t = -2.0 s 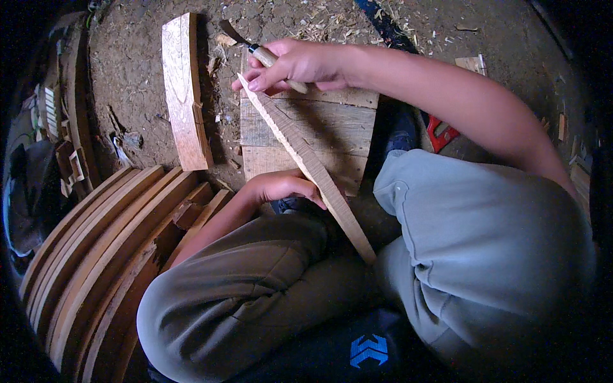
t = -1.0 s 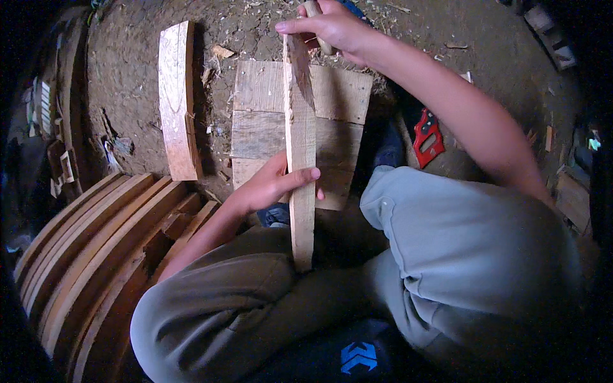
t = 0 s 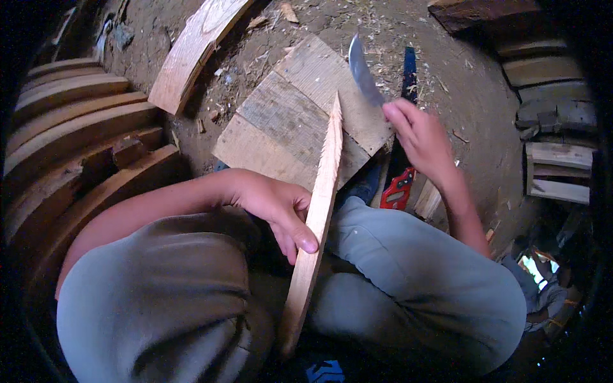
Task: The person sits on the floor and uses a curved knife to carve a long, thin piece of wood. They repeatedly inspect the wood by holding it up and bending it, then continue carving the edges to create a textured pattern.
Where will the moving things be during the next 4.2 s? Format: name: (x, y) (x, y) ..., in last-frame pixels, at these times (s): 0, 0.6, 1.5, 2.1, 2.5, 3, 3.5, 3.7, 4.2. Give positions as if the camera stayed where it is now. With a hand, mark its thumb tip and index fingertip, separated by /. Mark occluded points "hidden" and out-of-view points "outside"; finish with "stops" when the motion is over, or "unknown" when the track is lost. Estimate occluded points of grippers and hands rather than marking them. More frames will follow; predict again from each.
curved knife with wooden handle: (380, 102) (375, 140) (370, 136) (365, 128) (363, 126) (357, 117) (368, 135) (369, 136) (363, 129)
left hand: (314, 249)/(311, 250) (339, 213)/(324, 228) (327, 221)/(320, 222) (327, 221)/(324, 218) (322, 220)/(323, 218) (320, 219)/(321, 214) (321, 220)/(323, 216) stops
right hand: (383, 116)/(393, 111) (380, 146)/(384, 149) (376, 148)/(390, 154) (371, 142)/(385, 147) (369, 138)/(382, 145) (364, 127)/(376, 132) (376, 145)/(389, 148) (373, 147)/(387, 151) (368, 142)/(381, 147)

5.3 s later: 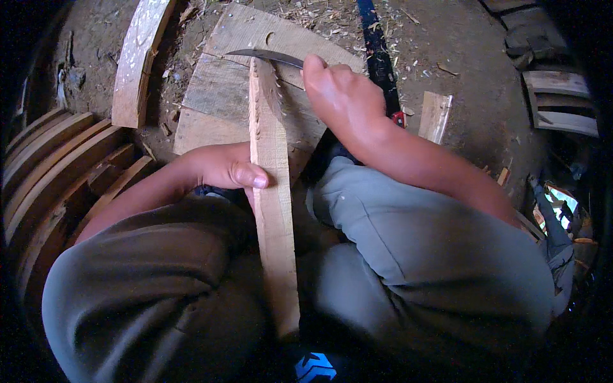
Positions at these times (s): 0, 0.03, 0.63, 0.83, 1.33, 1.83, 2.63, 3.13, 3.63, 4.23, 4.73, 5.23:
long pointed wooden stick with notched edges: (272, 190) (272, 190) (274, 190) (277, 197) (276, 197) (275, 196) (277, 199) (273, 198) (272, 194) (268, 207) (272, 217) (284, 204)
curved knife with wooden handle: (299, 63) (298, 64) (301, 65) (303, 72) (301, 67) (312, 75) (309, 71) (304, 64) (304, 66) (298, 64) (309, 62) (314, 30)
left hand: (266, 186)/(289, 173) (266, 185)/(289, 173) (286, 176)/(290, 178) (286, 185)/(288, 190) (284, 186)/(290, 186) (285, 188)/(289, 194) (287, 185)/(291, 195) (287, 184)/(288, 182) (282, 183)/(289, 180) (276, 176)/(281, 185) (279, 208)/(285, 203) (293, 216)/(300, 208)
right hand: (310, 72)/(325, 76) (310, 72)/(325, 76) (310, 75)/(326, 75) (316, 80)/(328, 81) (325, 79)/(329, 79) (318, 81)/(336, 80) (336, 84)/(338, 85) (324, 78)/(332, 78) (321, 78)/(331, 80) (323, 88)/(324, 76) (323, 74)/(331, 71) (285, 39)/(298, 57)

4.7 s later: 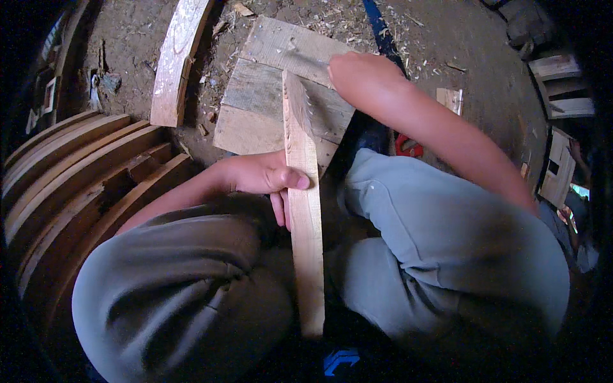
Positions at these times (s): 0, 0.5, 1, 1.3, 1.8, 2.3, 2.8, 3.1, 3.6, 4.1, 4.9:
long pointed wooden stick with notched edges: (304, 196) (314, 181) (316, 176) (317, 170) (322, 163) (322, 162) (320, 161) (318, 162) (313, 167) (307, 180) (304, 183)
curved knife with wooden handle: (325, 64) (325, 36) (320, 34) (322, 29) (328, 23) (329, 22) (338, 23) (334, 26) (327, 33) (343, 73) (339, 78)
left hand: (310, 184)/(315, 187) (323, 187)/(329, 188) (323, 189)/(331, 185) (328, 181)/(337, 173) (327, 167)/(331, 176) (327, 176)/(330, 178) (328, 159)/(345, 170) (314, 158)/(328, 170) (320, 147)/(322, 176) (309, 159)/(310, 172) (309, 156)/(309, 164)
right hand: (338, 73)/(344, 71) (303, 45)/(315, 60) (306, 36)/(325, 48) (306, 33)/(328, 46) (314, 24)/(330, 39) (312, 27)/(312, 40) (314, 32)/(311, 41) (318, 36)/(303, 44) (315, 45)/(303, 52) (351, 75)/(365, 84) (341, 86)/(359, 91)

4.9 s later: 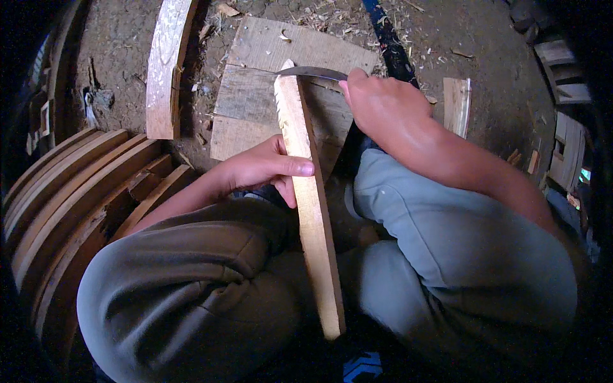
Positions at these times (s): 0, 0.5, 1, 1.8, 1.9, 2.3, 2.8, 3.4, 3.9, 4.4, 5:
long pointed wooden stick with notched edges: (308, 193) (313, 199) (313, 200) (315, 203) stops
curved knife with wooden handle: (343, 78) (347, 75) (352, 86) (352, 90) (353, 92) (356, 95) (351, 92) (358, 91) (350, 77) (356, 91) (352, 87)
left hand: (313, 167)/(314, 171) (312, 183)/(318, 173) (317, 176)/(317, 187) (317, 183)/(315, 192) (319, 183)/(315, 193) (320, 181)/(317, 192) (318, 183)/(318, 176) (320, 183)/(316, 194) stops
right hand: (346, 86)/(366, 91) (353, 80)/(368, 87) (356, 96)/(375, 101) (363, 97)/(379, 103) (363, 100)/(380, 104) (367, 106)/(382, 109) (358, 100)/(374, 102) (366, 100)/(384, 104) (353, 87)/(369, 89) (362, 102)/(378, 101) (359, 93)/(378, 99)

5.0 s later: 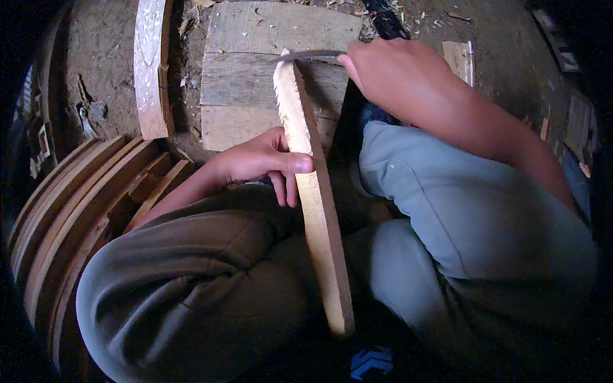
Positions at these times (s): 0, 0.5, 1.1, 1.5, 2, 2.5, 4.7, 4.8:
long pointed wooden stick with notched edges: (314, 187) (314, 186) (315, 186) (316, 189) (316, 186) (317, 186) (47, 73) hidden
curved knife with wooden handle: (340, 56) (344, 66) (340, 55) (340, 47) (343, 56) (338, 36) (330, 25) (330, 25)
right hand: (348, 61)/(371, 66) (357, 77)/(378, 78) (347, 64)/(367, 65) (342, 54)/(360, 55) (351, 66)/(370, 66) (348, 43)/(368, 49) (271, 333)/(257, 325) (274, 325)/(263, 316)

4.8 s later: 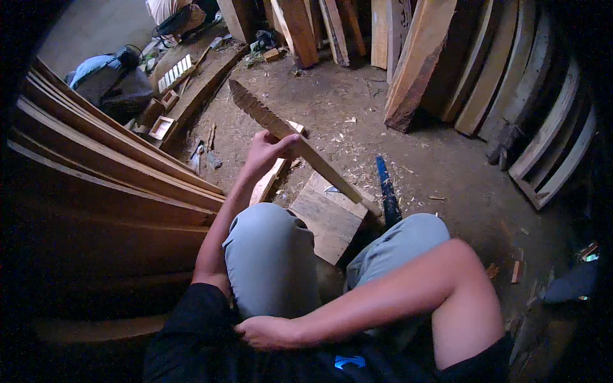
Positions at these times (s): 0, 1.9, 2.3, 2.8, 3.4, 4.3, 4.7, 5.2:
long pointed wooden stick with notched edges: (293, 141) (277, 154) (259, 143) (247, 129) (284, 178) (315, 239) (318, 235) (327, 226)
curved knife with wooden handle: (360, 198) (360, 198) (360, 198) (360, 198) (360, 198) (359, 192) (344, 192) (335, 188)
left hand: (289, 137)/(287, 138) (273, 144)/(272, 148) (257, 136)/(255, 138) (242, 114)/(240, 119) (275, 159)/(278, 167) (313, 231)/(318, 237) (316, 239)/(323, 241) (329, 244)/(333, 245)
right hand: (263, 342)/(255, 337) (256, 349)/(249, 343) (255, 343)/(245, 340) (262, 348)/(245, 346) (349, 253)/(328, 246) (367, 200)/(369, 191) (353, 188)/(356, 179) (330, 168)/(323, 172)

